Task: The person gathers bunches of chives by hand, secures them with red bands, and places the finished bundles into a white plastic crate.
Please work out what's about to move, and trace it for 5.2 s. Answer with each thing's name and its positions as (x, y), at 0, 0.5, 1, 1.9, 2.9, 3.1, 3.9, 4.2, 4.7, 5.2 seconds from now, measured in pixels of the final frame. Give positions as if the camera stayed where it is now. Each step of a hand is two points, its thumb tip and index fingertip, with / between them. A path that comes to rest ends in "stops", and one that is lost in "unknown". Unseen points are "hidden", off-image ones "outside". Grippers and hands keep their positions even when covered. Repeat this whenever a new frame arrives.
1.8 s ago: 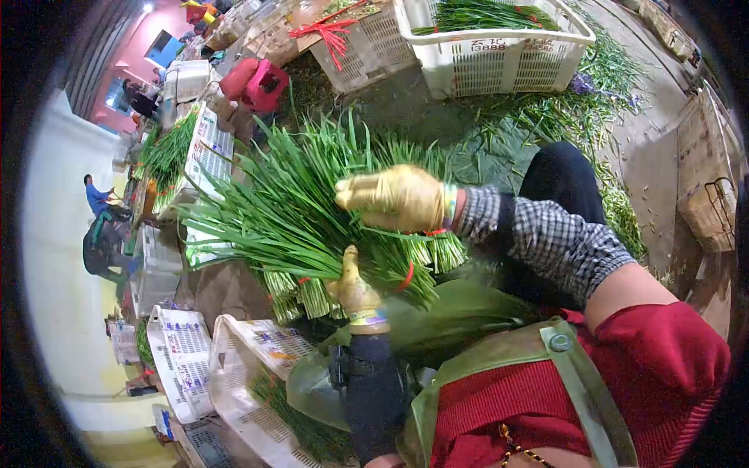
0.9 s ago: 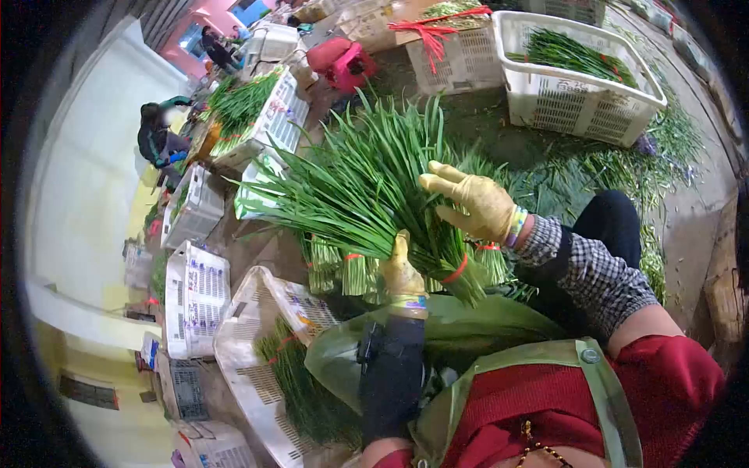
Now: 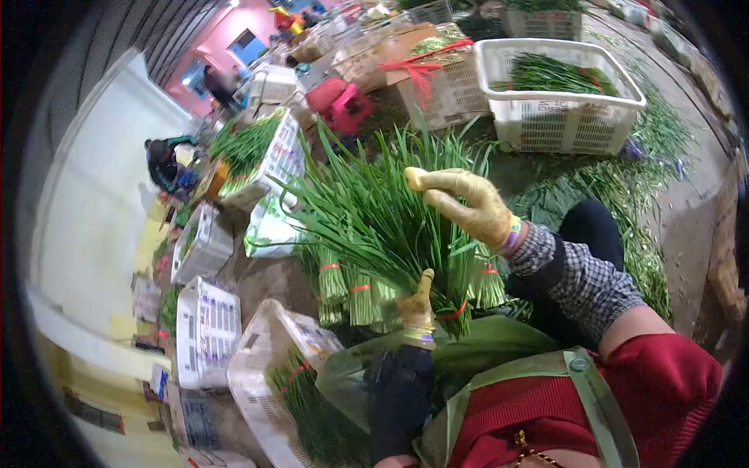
chive bundle with red band: (398, 228) (454, 236) (452, 241) (256, 402) (333, 411) hidden hidden hidden hidden hidden
chive bundle with red band: (487, 263) (487, 263) (487, 263) (487, 263) (487, 263) (487, 263) (461, 180) (468, 123) (349, 257) (392, 223)
left hand: (431, 273)/(412, 265) (454, 282)/(447, 269) (459, 278)/(454, 270) (244, 401)/(236, 391) (364, 401)/(364, 394) (351, 399)/(348, 392) (308, 311)/(289, 297) (371, 262)/(362, 241) (354, 275)/(381, 253) (419, 270)/(409, 261)
right hand: (433, 202)/(422, 181) (439, 179)/(439, 169) (460, 157)/(441, 151) (441, 183)/(431, 182) (432, 231)/(429, 229) (451, 230)/(460, 221) (457, 222)/(464, 224) (456, 178)/(444, 184) (456, 273)/(429, 264) (417, 258)/(437, 208)

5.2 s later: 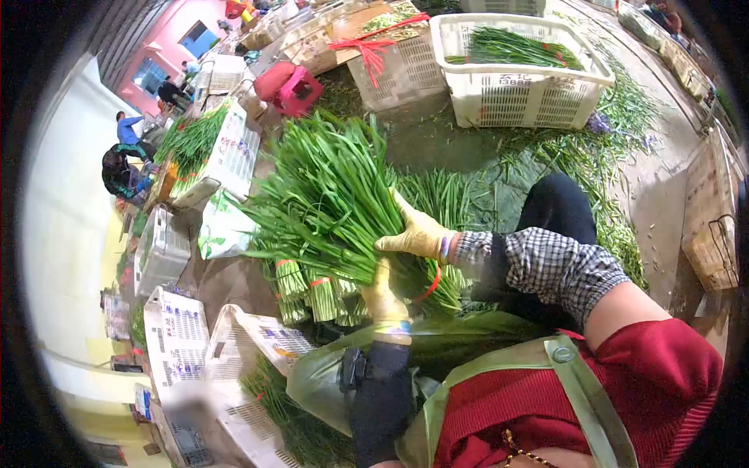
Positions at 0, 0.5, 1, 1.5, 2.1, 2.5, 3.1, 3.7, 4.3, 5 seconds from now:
chive bundle with red band: (345, 216) (351, 209) (365, 214) (345, 232) (372, 224) (343, 252) (353, 217) (356, 208) (361, 212) (362, 199)
left hand: (382, 260)/(370, 250) (391, 259)/(378, 251) (376, 262)/(369, 254) (353, 258)/(354, 250) (348, 261)/(371, 255) (331, 265)/(352, 246) (366, 261)/(362, 250) (367, 258)/(364, 250) (365, 261)/(365, 252) (374, 256)/(363, 245)
right hand: (379, 247)/(397, 189) (386, 240)/(398, 188) (396, 218)/(410, 216) (399, 239)/(410, 212) (402, 218)/(394, 242) (393, 242)/(392, 240) (387, 227)/(384, 210) (391, 223)/(390, 206) (399, 215)/(399, 212) (401, 217)/(395, 210)

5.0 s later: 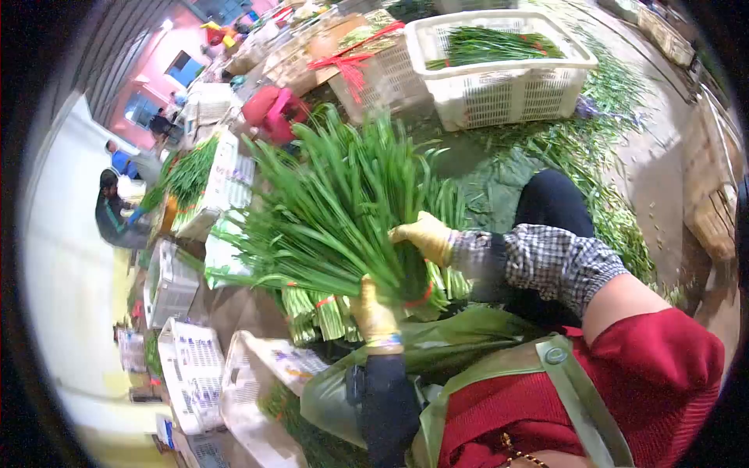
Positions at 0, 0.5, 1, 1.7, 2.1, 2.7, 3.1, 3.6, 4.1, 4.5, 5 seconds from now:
chive bundle with red band: (351, 222) (378, 227) (267, 327) (324, 436) (333, 429) (338, 422) (313, 425) hidden hidden hidden hidden
chive bundle with red band: hidden hidden (445, 251) (445, 251) (445, 251) (445, 251) (445, 251) (441, 240) (406, 192) (345, 282) (310, 281)
left hand: (368, 277)/(358, 266) (406, 282)/(403, 264) (255, 367)/(275, 344) (358, 447)/(336, 448) (363, 442)/(355, 438) (373, 447)/(369, 443) (325, 442)/(329, 439) (291, 343)/(275, 326) (343, 270)/(349, 256) (326, 283)/(347, 267) (293, 295)/(307, 275)
right hand: (390, 236)/(384, 229) (388, 209)/(378, 206) (393, 192)/(379, 206) (388, 234)/(382, 244) (386, 251)/(383, 257) (388, 264)/(387, 269) (410, 235)/(413, 239) (441, 274)/(470, 244) (404, 213)/(402, 218) (401, 312)/(379, 265) (459, 286)/(464, 280)

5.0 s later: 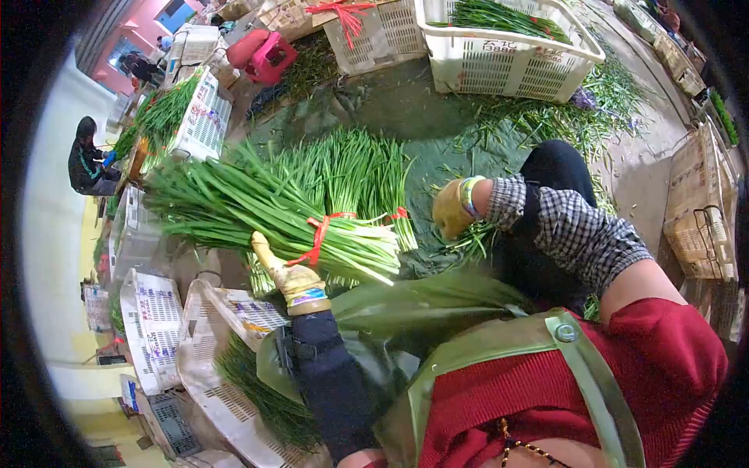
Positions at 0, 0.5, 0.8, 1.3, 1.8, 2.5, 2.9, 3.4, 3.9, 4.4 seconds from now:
chive bundle with red band: (275, 216) (274, 216) (273, 215) (289, 221) (316, 194) (296, 218) (295, 197) (328, 167) (330, 163) (336, 181)
left hand: (254, 231)/(273, 211) (243, 241)/(263, 215) (253, 235)/(271, 213) (257, 232)/(271, 215) (277, 226)/(293, 206) (275, 228)/(298, 215) (306, 221)/(320, 210) (346, 226)/(339, 217) (367, 217)/(343, 205) (336, 222)/(329, 215)
right hand: (439, 241)/(445, 235) (433, 230)/(436, 220) (377, 208)/(377, 189) (395, 211)/(402, 211) (365, 229)/(347, 198) (364, 212)/(371, 216) (357, 218)/(355, 160) (360, 195)/(351, 178) (358, 193)/(353, 181) (370, 172)/(380, 188)

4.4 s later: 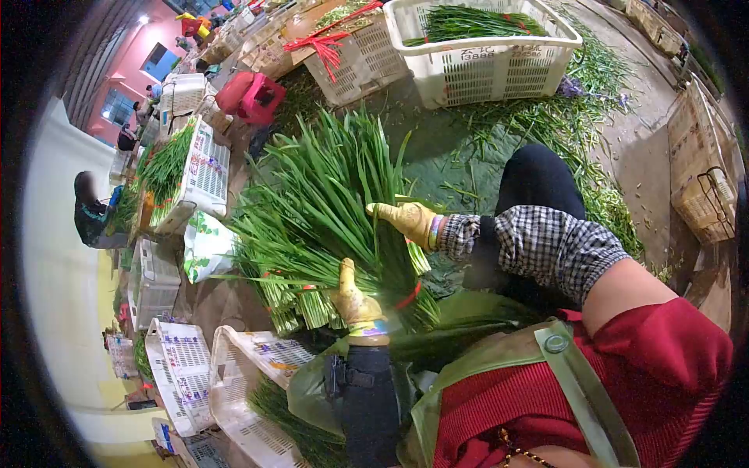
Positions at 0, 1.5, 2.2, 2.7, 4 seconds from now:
chive bundle with red band: (339, 222) (322, 231) (343, 218) (382, 157) (362, 202)
left hand: (345, 261)/(338, 254) (333, 260)/(343, 245) (354, 259)/(347, 249) (355, 258)/(328, 250) (376, 264)/(358, 255)
right hand: (369, 210)/(382, 221) (375, 258)/(372, 214) (372, 214)/(374, 211) (399, 134)/(391, 141) (376, 150)/(372, 120)

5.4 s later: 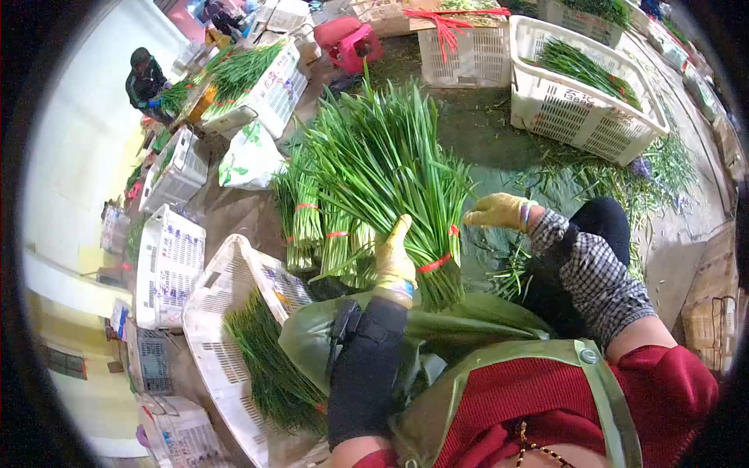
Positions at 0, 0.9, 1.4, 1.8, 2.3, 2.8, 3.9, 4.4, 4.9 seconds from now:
chive bundle with red band: (392, 187) (433, 178) (430, 186) (429, 188) (448, 202) (469, 201) (171, 345) (268, 388) (285, 388)
left hand: (406, 217)/(401, 214) (437, 234)/(427, 220) (440, 231)/(419, 222) (439, 231)/(417, 220) (447, 237)/(431, 228) (457, 243)/(442, 233) (169, 358)/(170, 348) (274, 397)/(269, 402) (294, 410)/(289, 391)
right hand: (467, 214)/(477, 214) (419, 193)/(424, 193) (484, 123)/(479, 127) (537, 129)/(549, 132) (468, 153)/(454, 128) (457, 161)/(459, 156) (485, 136)/(474, 133) (464, 163)/(455, 162) (454, 183)/(446, 183)

